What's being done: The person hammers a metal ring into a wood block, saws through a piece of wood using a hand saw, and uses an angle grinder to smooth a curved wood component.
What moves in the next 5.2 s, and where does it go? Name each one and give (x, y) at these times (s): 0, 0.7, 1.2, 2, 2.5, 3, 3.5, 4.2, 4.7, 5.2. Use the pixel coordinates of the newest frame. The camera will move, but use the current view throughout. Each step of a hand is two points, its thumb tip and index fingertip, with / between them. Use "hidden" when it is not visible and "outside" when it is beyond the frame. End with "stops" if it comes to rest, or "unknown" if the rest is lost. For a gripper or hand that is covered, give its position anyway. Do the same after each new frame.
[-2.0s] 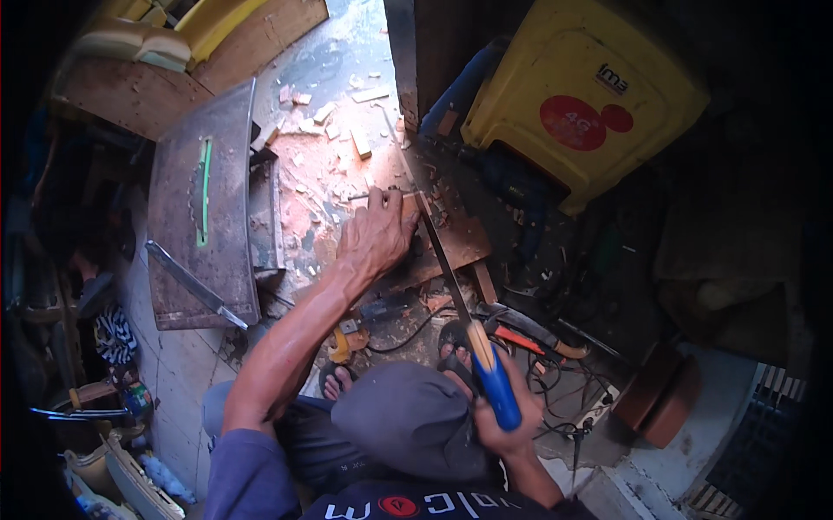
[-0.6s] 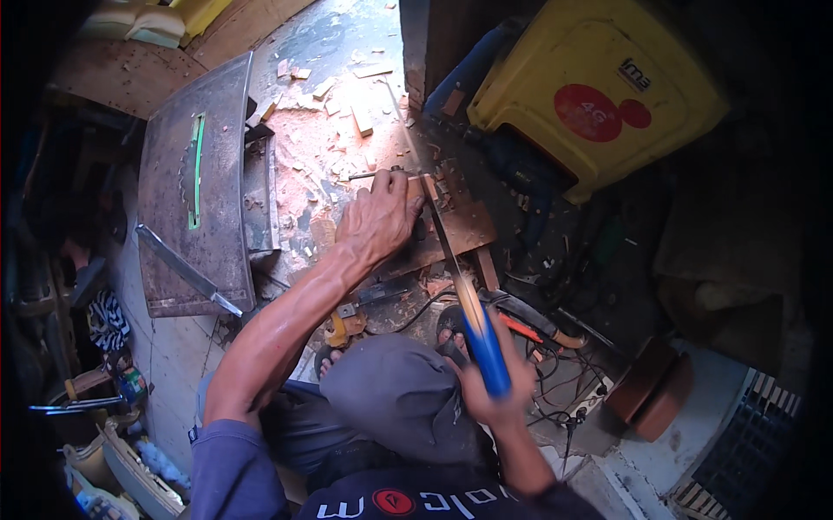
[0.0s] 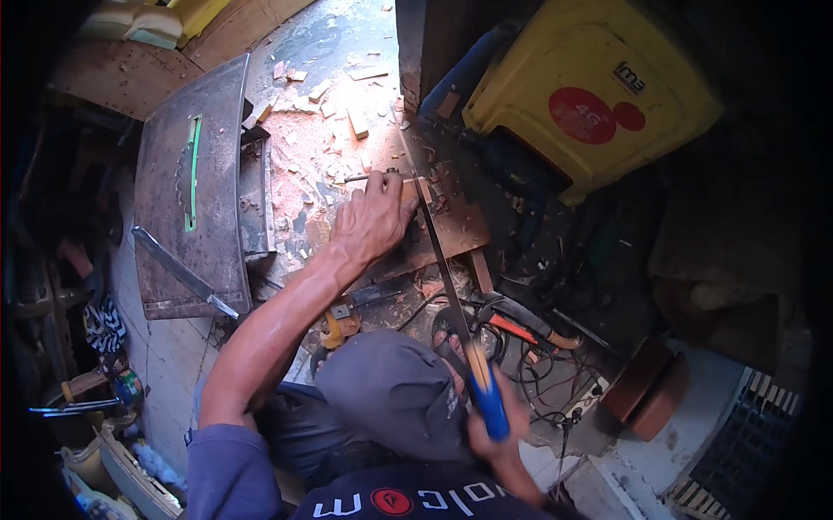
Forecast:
hand saw with blue handle: (454, 299) (426, 248) (432, 249) (441, 293) (434, 250) (439, 277) (451, 283) (440, 273) (442, 276) (444, 288)
small wood block: (402, 191) (394, 192) (386, 188) (373, 193) (379, 195) (379, 187) (391, 190) stops
left hand: (410, 199)/(391, 180) (402, 195)/(381, 180) (393, 202)/(379, 182) (379, 213)/(368, 187) (378, 207)/(367, 172) (389, 206)/(378, 178) (395, 206)/(387, 181) stops
right hand: (478, 407)/(493, 362) (444, 355)/(457, 301) (439, 360)/(463, 309) (472, 399)/(494, 352) (448, 357)/(471, 300) (467, 385)/(484, 338) (472, 380)/(489, 331) (464, 379)/(480, 331) (466, 375)/(483, 330) (466, 384)/(481, 338)

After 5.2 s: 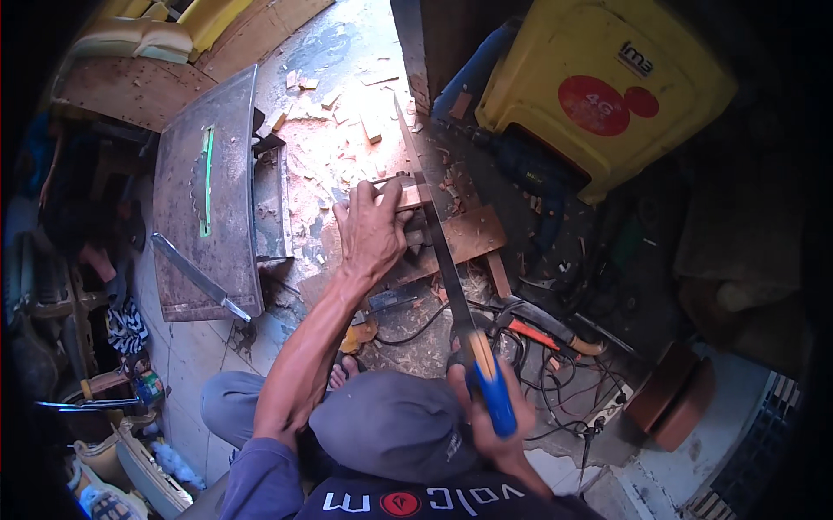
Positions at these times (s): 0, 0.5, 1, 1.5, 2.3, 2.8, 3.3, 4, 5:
hand saw with blue handle: (456, 291) (448, 257) (459, 309) (441, 241) (457, 289) (506, 319) (479, 310) (459, 310) (440, 270)
left hand: (403, 212)/(399, 184) (405, 210)/(401, 188) (404, 216)/(400, 195) (406, 210)/(403, 179) (407, 209)/(400, 190) (401, 218)/(398, 192) (387, 217)/(395, 193) stops
right hand: (479, 391)/(494, 343) (473, 363)/(486, 312) (479, 375)/(501, 334) (464, 348)/(480, 300) (480, 394)/(496, 349) (519, 448)/(551, 406) (501, 432)/(527, 384) (480, 419)/(502, 377) (465, 386)/(482, 337)

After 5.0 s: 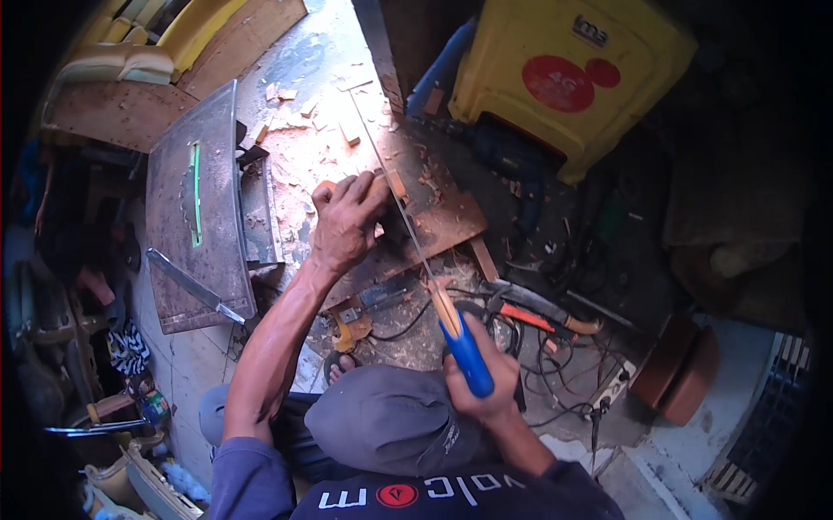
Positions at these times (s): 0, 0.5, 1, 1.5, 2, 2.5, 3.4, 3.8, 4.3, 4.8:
hand saw with blue handle: (423, 260) (443, 303) (421, 262) (438, 289) (429, 269) (428, 264) (426, 248) (411, 221) (446, 293) (425, 264)
left hand: (375, 213)/(387, 187) (377, 214)/(385, 189) (375, 211)/(386, 187) (370, 217)/(390, 190) (367, 220)/(388, 193) (372, 219)/(393, 194) (382, 221)/(399, 200) stops
right hand: (458, 373)/(470, 322) (474, 415)/(487, 366) (446, 372)/(452, 319) (467, 399)/(481, 352) (465, 372)/(475, 325) (463, 374)/(474, 323) (463, 350)/(476, 299) (457, 327)/(465, 280) (478, 384)/(493, 348) (470, 362)/(481, 322)

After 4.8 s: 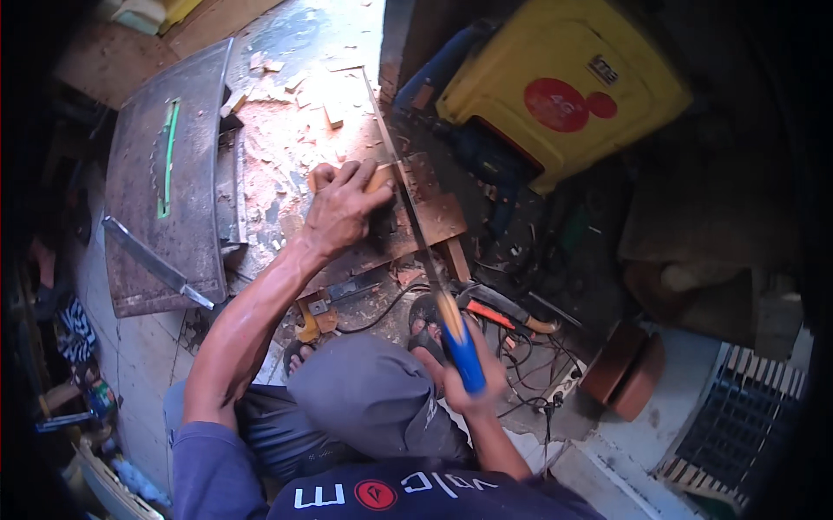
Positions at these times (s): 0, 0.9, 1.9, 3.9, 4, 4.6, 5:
hand saw with blue handle: (424, 253) (461, 247) (462, 234) (475, 263) stops
small wood block: (374, 179) (366, 184) (365, 184) (367, 198) (366, 198) (363, 195) (380, 185)
metal vise handle: hidden hidden hidden (349, 176) (342, 176) (350, 171) (370, 171)
left hand: (362, 200)/(384, 188) (363, 202)/(365, 176) (365, 206)/(369, 172) (368, 219)/(374, 184) (366, 220)/(373, 185) (377, 220)/(381, 186) (365, 206)/(375, 171)
right hand: (450, 352)/(465, 313) (485, 351)/(501, 313) (485, 320)/(484, 279) (329, 152)/(344, 182) (318, 151)/(334, 183) (317, 174)/(324, 180) (348, 179)/(351, 181)

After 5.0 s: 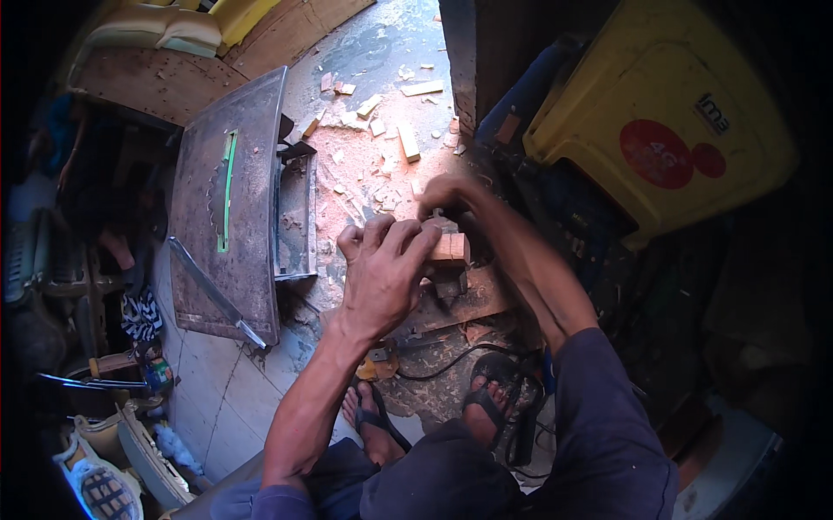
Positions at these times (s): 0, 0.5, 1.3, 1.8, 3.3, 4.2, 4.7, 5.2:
hand saw with blue handle: (537, 330) (537, 330) (537, 330) (537, 330) (514, 351) (466, 347) (467, 389) (472, 369)
metal vise handle: (436, 212) (418, 221) (394, 227) (409, 222) hidden hidden hidden hidden
left hand: (416, 270)/(426, 232) (416, 267)/(428, 237) (416, 270)/(422, 241) (414, 269)/(418, 241) (425, 241)/(410, 227) (434, 241)/(415, 232) stops
right hand: (411, 221)/(415, 222) (392, 222)/(416, 215) (393, 233)/(400, 222) (382, 234)/(394, 222) (514, 431)/(540, 410) (467, 436)/(498, 398) (474, 456)/(497, 435) (469, 440)/(492, 404)

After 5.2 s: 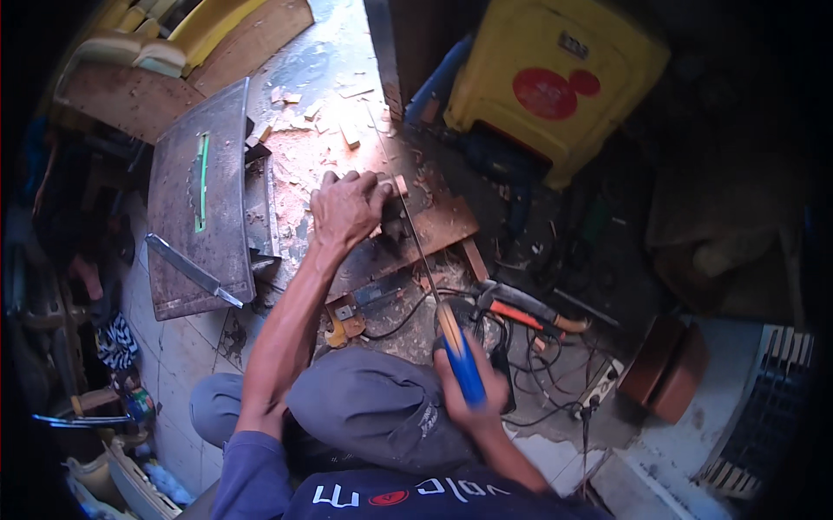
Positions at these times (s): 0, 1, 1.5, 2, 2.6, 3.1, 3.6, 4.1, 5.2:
hand saw with blue handle: (428, 273) (429, 311) (407, 248) (408, 251) (399, 232) (406, 253) (421, 286) (400, 229) (481, 259)
small wood block: (387, 188) (368, 191) (374, 192) (371, 192) (368, 190) (364, 191) (366, 190) (355, 200) (372, 202)
left hand: (381, 185)/(368, 186) (372, 187)/(356, 188) (378, 189)/(362, 191) (369, 190)/(356, 191) (358, 190)/(352, 188) (355, 190)/(346, 192) (355, 194)/(346, 195) (355, 210)/(337, 193) (357, 193)/(344, 206)
right hand: (445, 360)/(457, 316) (455, 374)/(462, 335) (430, 331)/(445, 289) (434, 352)/(448, 312) (421, 330)/(437, 290) (436, 363)/(449, 322) (450, 373)/(461, 336) (404, 345)/(432, 279) (506, 354)/(521, 311)

